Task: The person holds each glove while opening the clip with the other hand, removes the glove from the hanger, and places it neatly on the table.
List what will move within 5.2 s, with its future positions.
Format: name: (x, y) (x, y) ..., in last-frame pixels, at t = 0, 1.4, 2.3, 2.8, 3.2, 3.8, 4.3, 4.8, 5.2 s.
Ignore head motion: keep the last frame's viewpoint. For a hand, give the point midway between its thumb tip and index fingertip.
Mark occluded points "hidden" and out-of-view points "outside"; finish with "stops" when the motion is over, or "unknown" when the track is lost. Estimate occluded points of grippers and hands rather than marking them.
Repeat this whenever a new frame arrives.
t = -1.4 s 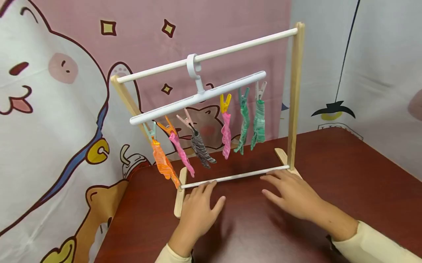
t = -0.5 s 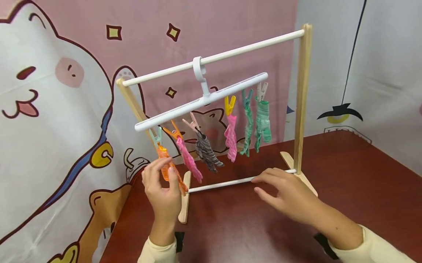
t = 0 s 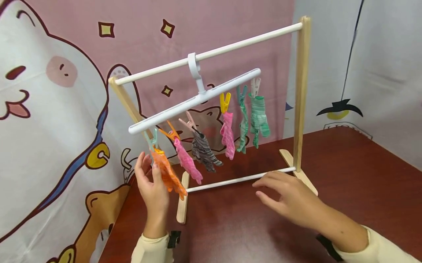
orange striped glove: (167, 172) (218, 195) (224, 195) (224, 197) (223, 198) (223, 197) (224, 197) (226, 199) (228, 200)
mint green clothespin: (152, 140) (152, 140) (152, 140) (152, 140) (204, 157) (206, 158) stops
left hand: (153, 159) (213, 178) (215, 176) (209, 160) (212, 148) (211, 146) (209, 147) stops
right hand: (260, 191) (248, 186) (231, 191) (231, 189) (229, 190) (230, 191) (232, 191) (234, 193) (235, 194)

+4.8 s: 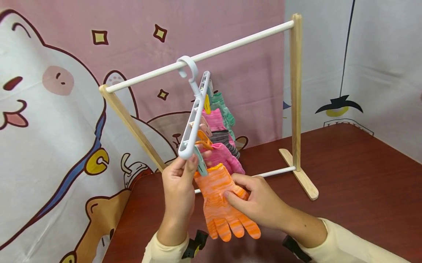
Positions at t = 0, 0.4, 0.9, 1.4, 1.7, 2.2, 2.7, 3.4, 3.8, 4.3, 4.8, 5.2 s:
orange striped glove: (223, 201) (225, 202) (226, 202) (226, 202) (226, 201) (226, 201) (224, 198) (225, 190) (242, 185) (281, 187) (310, 176) (314, 170)
mint green clothespin: (200, 161) (199, 161) (195, 163) (180, 151) (132, 154) stops
left hand: (203, 151) (201, 150) (199, 150) (195, 157) (185, 163) (159, 163) (164, 160) (173, 170) stops
right hand: (229, 195) (230, 196) (230, 194) (231, 195) (231, 194) (231, 195) (232, 192) (236, 182) (261, 170) (304, 160) (327, 152) (327, 145)

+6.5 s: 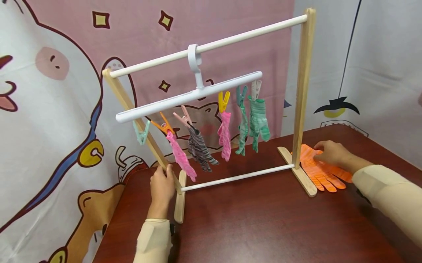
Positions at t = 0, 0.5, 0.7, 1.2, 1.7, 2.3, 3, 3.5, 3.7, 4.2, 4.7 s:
light green striped glove: (259, 123) (259, 123) (259, 123) (259, 123) (259, 123) (259, 123) (266, 123) (266, 124) (267, 124) (268, 129) (276, 135)
right hand: (320, 154) (329, 148) (330, 144) (323, 145) (301, 146) (282, 135) (272, 127) (274, 129) (272, 129) (274, 136) (279, 145)

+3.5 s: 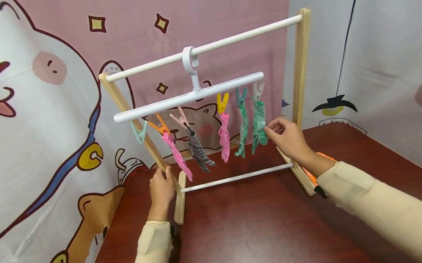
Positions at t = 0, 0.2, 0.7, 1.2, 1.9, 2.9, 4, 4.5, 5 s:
light green striped glove: (259, 126) (260, 126) (261, 131) (266, 139) (283, 138) (279, 149) (279, 151) (278, 154) (274, 158)
white clothespin: (258, 91) (258, 91) (258, 91) (258, 91) (258, 91) (258, 91) (258, 91) (310, 93) (306, 96)
left hand: (173, 167) (173, 167) (173, 167) (173, 169) (172, 170) (181, 170) (274, 112) (278, 111) (279, 111)
right hand: (271, 129) (270, 129) (272, 136) (277, 145) (295, 142) (290, 154) (290, 159) (289, 160) (284, 166)

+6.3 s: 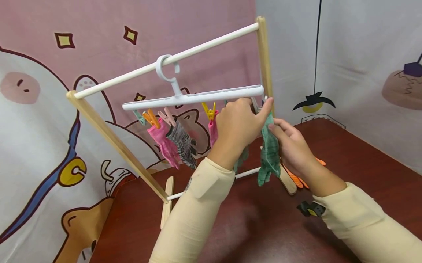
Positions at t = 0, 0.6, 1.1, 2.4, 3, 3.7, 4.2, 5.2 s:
light green striped glove: (270, 150) (269, 153) (268, 153) (271, 154) (270, 154) (273, 158) (273, 157) (269, 162)
white clothespin: (260, 104) (257, 107) (255, 108) (253, 111) (255, 116) (255, 118) (258, 121) (241, 109)
left hand: (267, 109) (265, 115) (261, 116) (260, 116) (256, 118) (258, 117) (259, 117) (242, 117)
right hand: (273, 124) (269, 130) (268, 131) (269, 131) (269, 132) (266, 134) (268, 136) (269, 140)

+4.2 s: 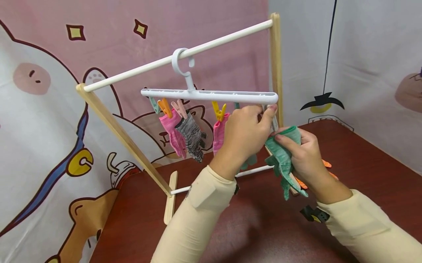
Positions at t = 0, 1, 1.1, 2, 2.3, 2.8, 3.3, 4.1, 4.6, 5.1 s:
light green striped glove: (284, 159) (280, 163) (280, 163) (265, 169) (257, 174) (254, 173) (258, 177) (265, 182) (268, 192) (272, 195)
white clothespin: (273, 121) (255, 107) stops
left hand: (272, 117) (255, 116) (239, 125) (150, 161) (162, 174) stops
right hand: (280, 137) (280, 141) (279, 141) (262, 152) (258, 157) (258, 155) (260, 158) (263, 160) (262, 164) (267, 172)

